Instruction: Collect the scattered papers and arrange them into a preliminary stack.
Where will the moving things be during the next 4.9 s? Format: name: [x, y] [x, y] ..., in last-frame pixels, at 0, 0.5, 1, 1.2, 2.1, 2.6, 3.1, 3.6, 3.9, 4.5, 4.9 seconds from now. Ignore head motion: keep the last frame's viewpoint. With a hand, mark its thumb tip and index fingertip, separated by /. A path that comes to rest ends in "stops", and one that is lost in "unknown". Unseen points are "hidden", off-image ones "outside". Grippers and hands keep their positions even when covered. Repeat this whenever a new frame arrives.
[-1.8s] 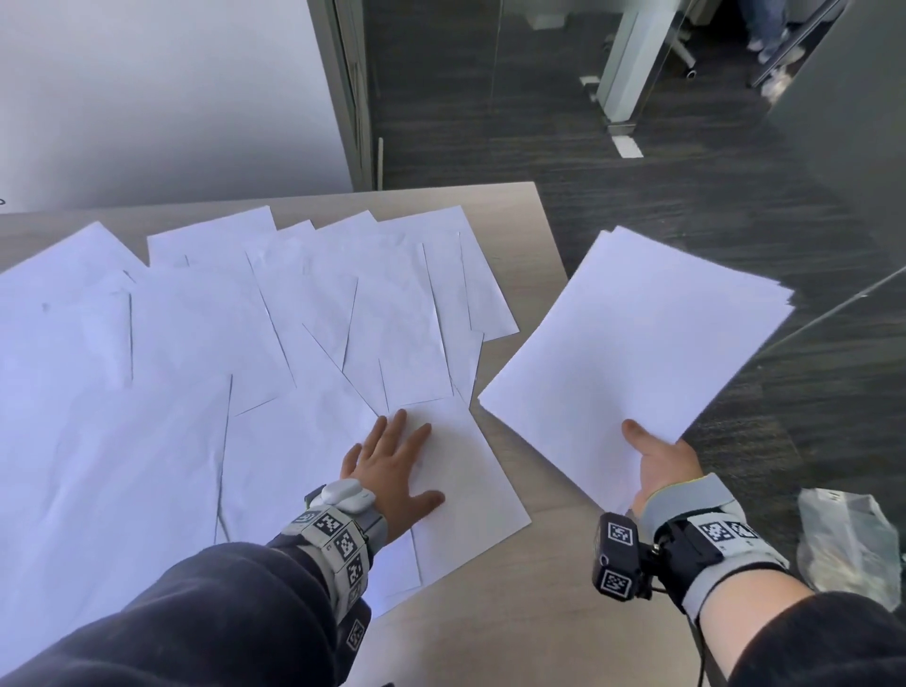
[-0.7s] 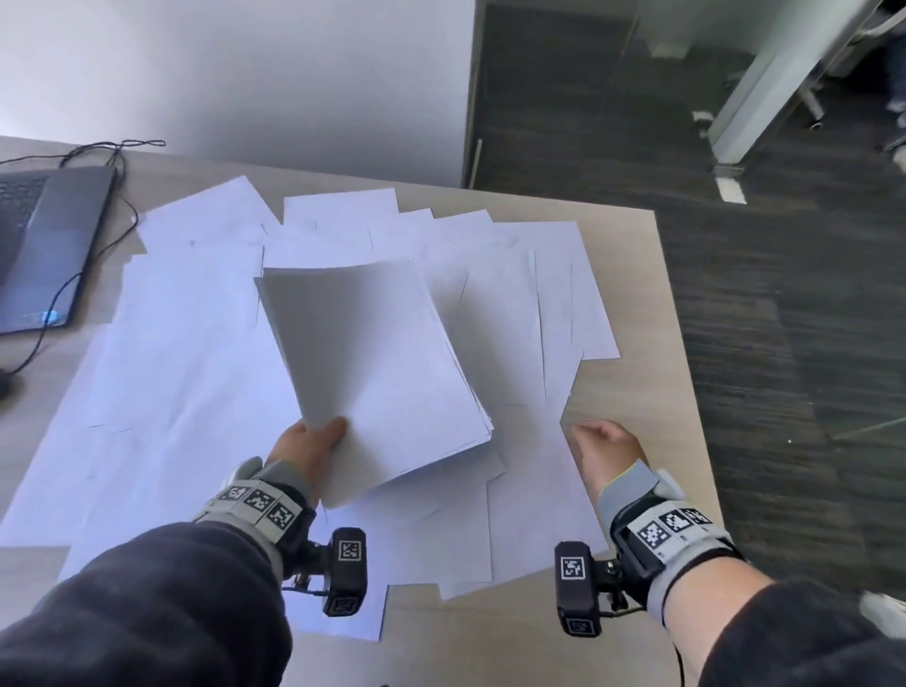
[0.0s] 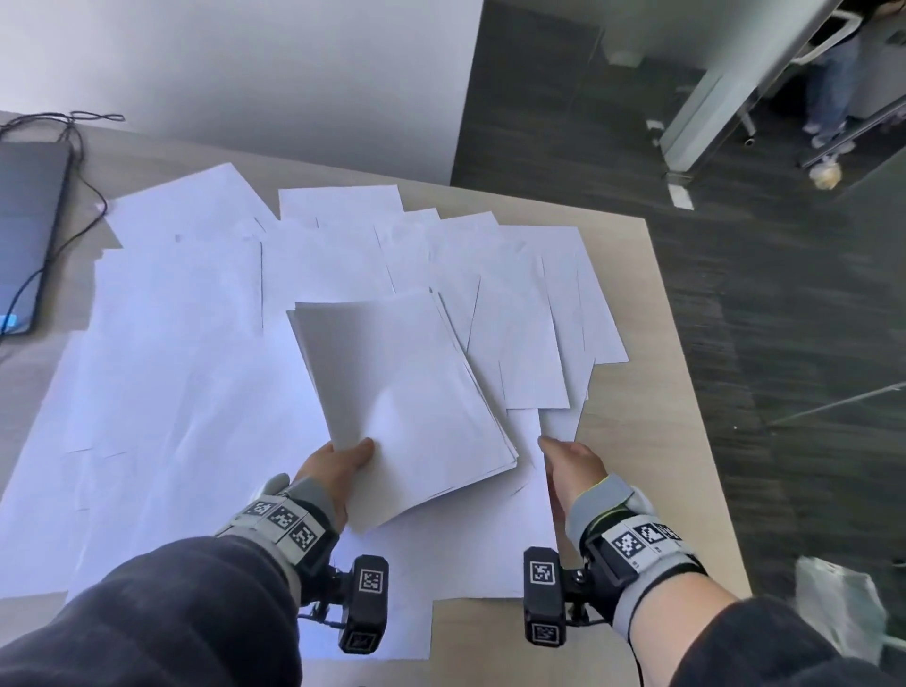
stack of white paper: [403, 401] [384, 399] [348, 382] [343, 378] [357, 371] [395, 410] [437, 445] [450, 457] [453, 464] [472, 500] [455, 529]
few loose white sheets: [481, 531] [467, 499] [495, 486] [518, 497] [603, 479] [582, 481] [584, 548] [613, 600] [642, 580] hidden hidden
left hand: [372, 445]/[364, 447] [346, 436]/[341, 439] [304, 420]/[301, 420] [298, 418]/[295, 417] [308, 413]/[305, 410] [351, 431]/[344, 429] [408, 464]/[401, 461] [410, 470]/[404, 470] [403, 474]/[401, 474] [411, 481]/[404, 477] [375, 503]/[388, 486]
right hand: [541, 440]/[545, 455] [526, 481]/[529, 469] [603, 488]/[589, 473] [629, 491]/[621, 487] [728, 525]/[728, 532] [666, 522]/[669, 531] [631, 575]/[639, 569] [684, 646]/[679, 636] [696, 631]/[694, 643] [550, 559]/[551, 542] [561, 524]/[552, 526]

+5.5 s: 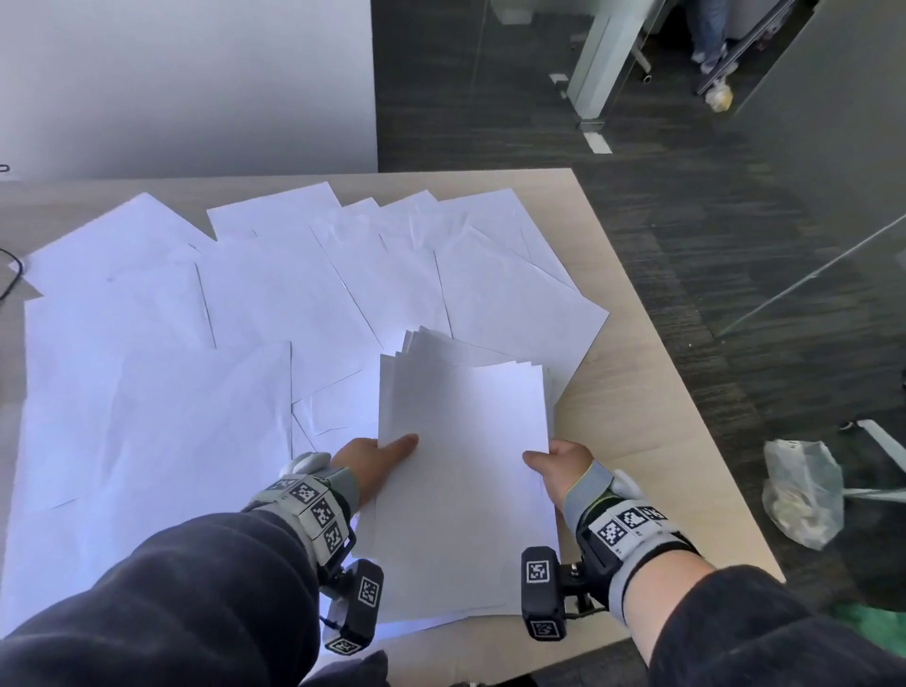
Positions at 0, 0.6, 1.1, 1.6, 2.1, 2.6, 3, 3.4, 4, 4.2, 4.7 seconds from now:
stack of white paper: [460, 482] [460, 456] [433, 374] [435, 311] [435, 315] [434, 317] [434, 319] [434, 319] [436, 319] [430, 306] [390, 287]
fanned white sheets: hidden hidden [529, 256] [529, 256] [529, 256] [518, 248] [519, 245] [521, 247] [628, 264] [629, 294] [602, 322]
left hand: [415, 433]/[397, 458] [420, 443]/[415, 437] [404, 396]/[392, 392] [413, 332]/[400, 330] [416, 333]/[400, 333] [411, 338]/[400, 334] [415, 340]/[401, 337] [411, 344]/[402, 337] [415, 338]/[398, 339] [406, 323]/[391, 323] [367, 310]/[353, 309]
right hand: [529, 459]/[527, 469] [534, 435]/[554, 421] [575, 372]/[587, 357] [567, 299]/[577, 280] [553, 272]/[561, 263] [542, 266]/[550, 270] [533, 258]/[548, 271] [533, 283]/[544, 285] [670, 291]/[665, 298] [677, 307]/[674, 310] [648, 320]/[647, 320]

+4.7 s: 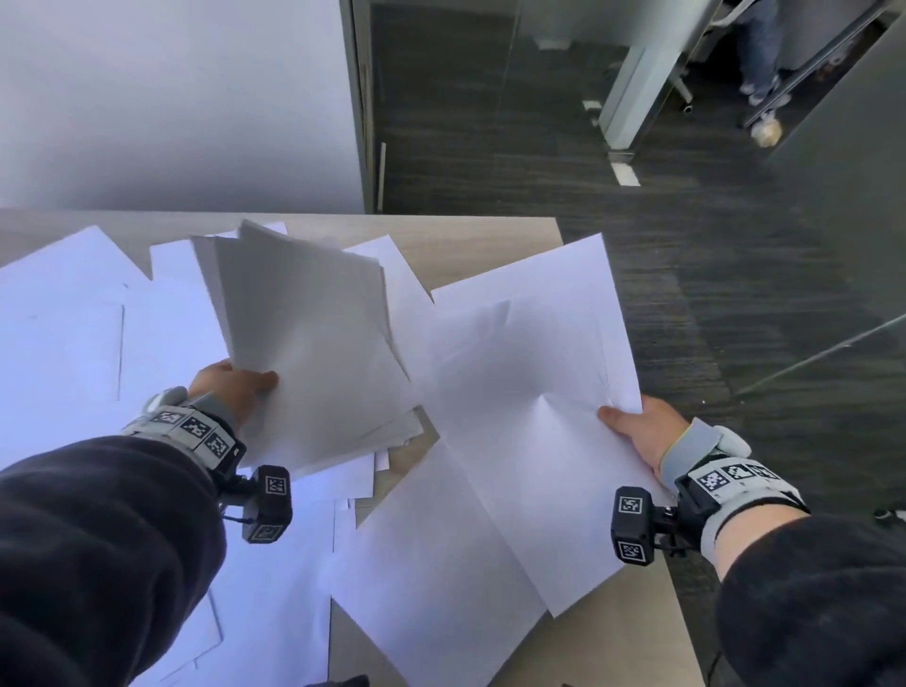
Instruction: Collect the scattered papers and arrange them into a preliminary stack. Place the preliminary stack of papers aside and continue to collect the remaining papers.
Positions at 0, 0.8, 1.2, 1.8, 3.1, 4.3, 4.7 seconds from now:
stack of white paper: [309, 347] [367, 500] [365, 447] [405, 444] [490, 371] [495, 383] [552, 484]
fanned white sheets: [538, 411] [499, 338] [547, 320] hidden hidden hidden hidden
left hand: [275, 374]/[264, 370] [323, 453]/[321, 463] [297, 436]/[305, 451] [331, 429]/[330, 451] [427, 400]/[416, 362] [423, 411]/[433, 388] [507, 486]/[508, 476]
right hand: [597, 411]/[597, 410] [545, 366]/[544, 365] [577, 366]/[580, 380] [481, 432]/[483, 430] [522, 407]/[525, 373] [542, 420]/[543, 398] [595, 475]/[600, 458]

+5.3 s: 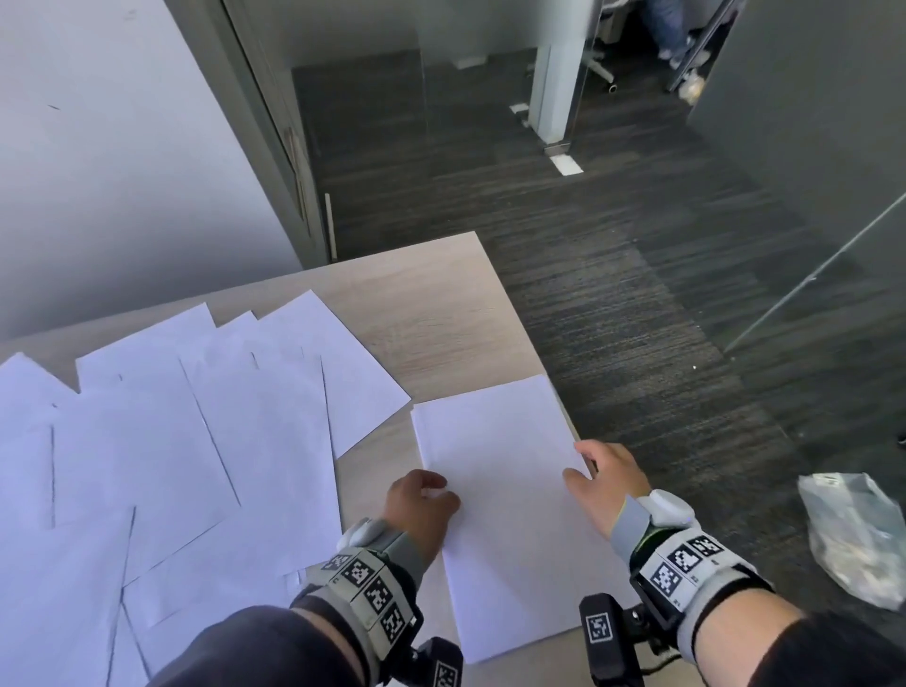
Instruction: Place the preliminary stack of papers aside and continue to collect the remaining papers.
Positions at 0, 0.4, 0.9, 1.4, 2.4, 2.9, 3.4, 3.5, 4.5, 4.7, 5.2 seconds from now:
stack of white paper: [512, 510] [521, 425] stops
sheaf of white paper: hidden hidden [286, 424] [286, 424] [265, 449] [291, 440] [380, 374] [384, 372] [320, 471] [258, 386] [281, 449]
left hand: [453, 495]/[449, 482] [455, 514]/[460, 496] [378, 500]/[385, 491] [188, 551]/[165, 513] [258, 567]/[241, 496] [201, 563]/[160, 509] [181, 545]/[153, 504] [186, 517]/[171, 493] [237, 512]/[248, 491] [165, 485]/[180, 448] [184, 503]/[199, 462]
right hand: [569, 471]/[572, 449] [574, 471]/[566, 444] [531, 452]/[521, 441] [361, 412]/[365, 392] [300, 449]/[301, 450] [338, 446]/[342, 444] [416, 410]/[414, 405] [422, 413]/[420, 408] [377, 495]/[375, 470] [340, 450]/[346, 416] [308, 466]/[301, 436]

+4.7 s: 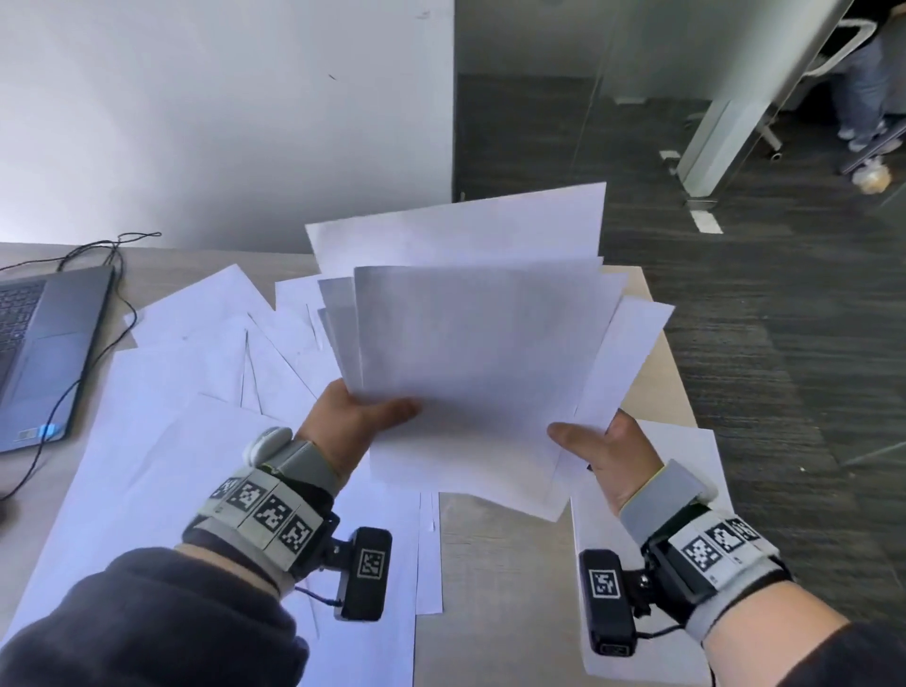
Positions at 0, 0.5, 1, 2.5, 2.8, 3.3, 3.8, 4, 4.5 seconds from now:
sheaf of white paper: [478, 354] [486, 413] [497, 452] hidden hidden hidden hidden hidden hidden
overlapping white sheets: hidden hidden hidden hidden hidden [202, 514] [293, 500] [300, 494] [340, 499]
left hand: [420, 412]/[414, 385] [428, 431]/[425, 401] [443, 466]/[448, 445] [583, 522]/[596, 516] [516, 492]/[528, 490] [293, 523]/[265, 482] [270, 530]/[249, 472] [236, 528]/[200, 478] [292, 564]/[283, 487]
right hand: [549, 432]/[549, 404] [520, 436]/[523, 408] [565, 484]/[555, 460] [703, 511]/[706, 482] [669, 481]/[662, 458] [458, 471]/[453, 461] [400, 452]/[398, 446] [408, 455]/[405, 449] [395, 469]/[411, 442]

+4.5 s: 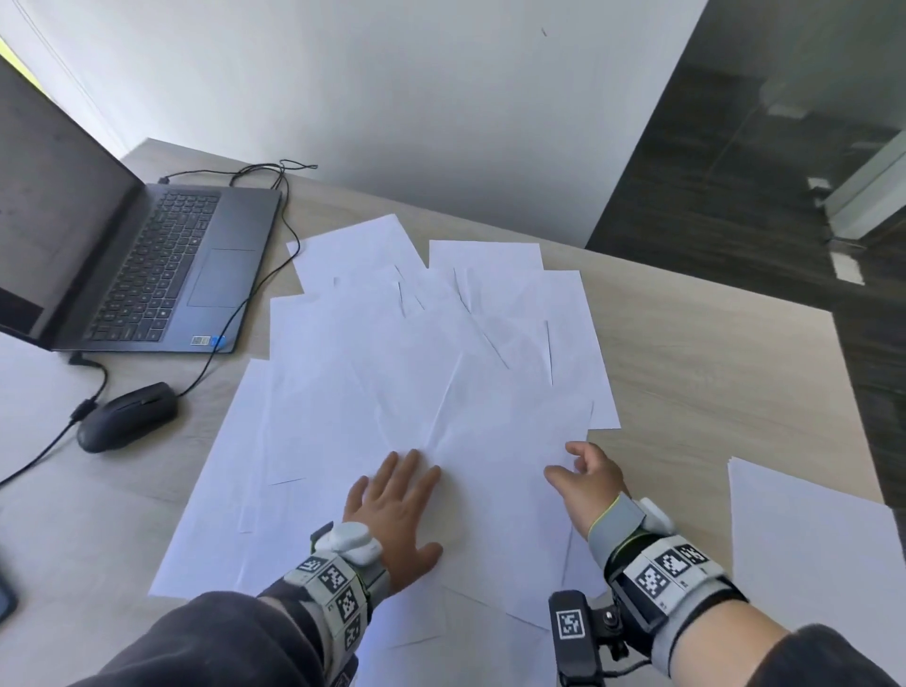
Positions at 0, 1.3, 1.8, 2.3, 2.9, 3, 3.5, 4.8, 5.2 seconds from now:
overlapping white sheets: [503, 489] [538, 510] [524, 486] [536, 486] [602, 470] [615, 483] [553, 510] [557, 500] [496, 476]
left hand: [439, 537]/[435, 457] [494, 563]/[487, 469] [501, 550]/[462, 449] [510, 581]/[494, 468] [492, 568]/[460, 452] [489, 580]/[460, 457] [502, 532]/[465, 450] [449, 593]/[422, 488] [468, 622]/[481, 524]
right hand: [551, 469]/[564, 445] [600, 481]/[613, 453] [604, 483]/[617, 455] [569, 476]/[586, 461] [652, 478]/[654, 472] [656, 493]/[660, 487] [618, 504]/[639, 483] [583, 500]/[578, 494] [537, 493]/[535, 489]

